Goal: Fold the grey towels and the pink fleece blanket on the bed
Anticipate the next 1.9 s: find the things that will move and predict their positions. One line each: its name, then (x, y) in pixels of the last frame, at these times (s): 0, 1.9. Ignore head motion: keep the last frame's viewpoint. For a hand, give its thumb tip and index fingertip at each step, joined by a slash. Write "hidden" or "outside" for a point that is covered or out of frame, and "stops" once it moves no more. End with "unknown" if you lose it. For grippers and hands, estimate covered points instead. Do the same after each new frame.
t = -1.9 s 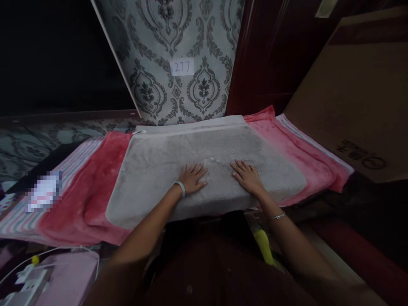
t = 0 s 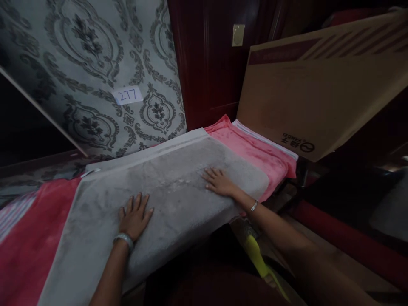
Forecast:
left hand: (148, 209)/(146, 196) (63, 240)/(66, 232)
right hand: (204, 187)/(201, 177) (237, 162)/(237, 156)

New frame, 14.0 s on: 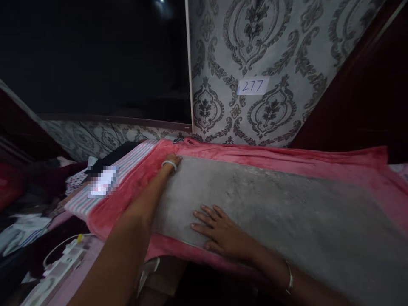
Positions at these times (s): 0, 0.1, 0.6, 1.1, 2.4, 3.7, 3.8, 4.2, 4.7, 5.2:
left hand: (180, 157)/(177, 157) (179, 156)/(177, 156) (189, 161)/(189, 154) (196, 175)/(197, 166) (301, 253)/(321, 246) (338, 257)/(348, 242) (345, 268)/(361, 256) (363, 260)/(380, 248) (356, 194)/(359, 185) (353, 175)/(341, 174)
right hand: (203, 251)/(191, 228) (203, 251)/(191, 228) (202, 249)/(191, 227) (209, 273)/(196, 248) (364, 254)/(355, 232) outside outside (375, 249)/(385, 234) (370, 250)/(379, 233) (367, 252)/(379, 231)

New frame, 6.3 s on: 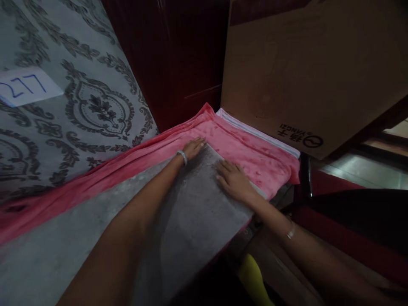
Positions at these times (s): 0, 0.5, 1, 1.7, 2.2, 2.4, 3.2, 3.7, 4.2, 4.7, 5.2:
left hand: (203, 145)/(207, 143) (202, 152)/(206, 145) (188, 152)/(195, 148) (186, 153)/(193, 149) (179, 163)/(185, 156) (179, 163)/(186, 156) (166, 170)/(173, 164) (154, 173)/(163, 165) (150, 185)/(157, 174) (147, 207)/(154, 191) (160, 298)/(169, 249)
right hand: (215, 175)/(213, 164) (227, 194)/(227, 175) (196, 170)/(197, 157) (228, 215)/(226, 192) (179, 177)/(184, 164) (208, 207)/(209, 187) (170, 200)/(175, 181) (183, 232)/(177, 207) (155, 217)/(149, 199) (154, 225)/(141, 211) (140, 198)/(134, 190)

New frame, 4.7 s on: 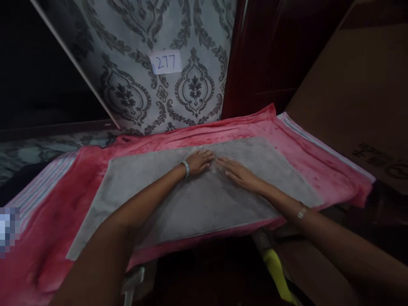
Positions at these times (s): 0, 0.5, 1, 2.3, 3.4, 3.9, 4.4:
grey towel: (194, 187) (194, 187) (194, 187) (194, 187) (194, 187) (194, 187) (218, 192)
left hand: (209, 165)/(214, 157) (216, 221)/(224, 198) (197, 195)/(204, 181) (130, 236)/(119, 221) (130, 237)/(116, 220) (124, 239)/(109, 225) (89, 229)/(85, 225)
right hand: (223, 174)/(212, 163) (201, 158)/(196, 152) (185, 157)/(180, 152) (156, 175)/(152, 167) (115, 183)/(114, 172) (165, 200)/(158, 187) (207, 205)/(202, 192)

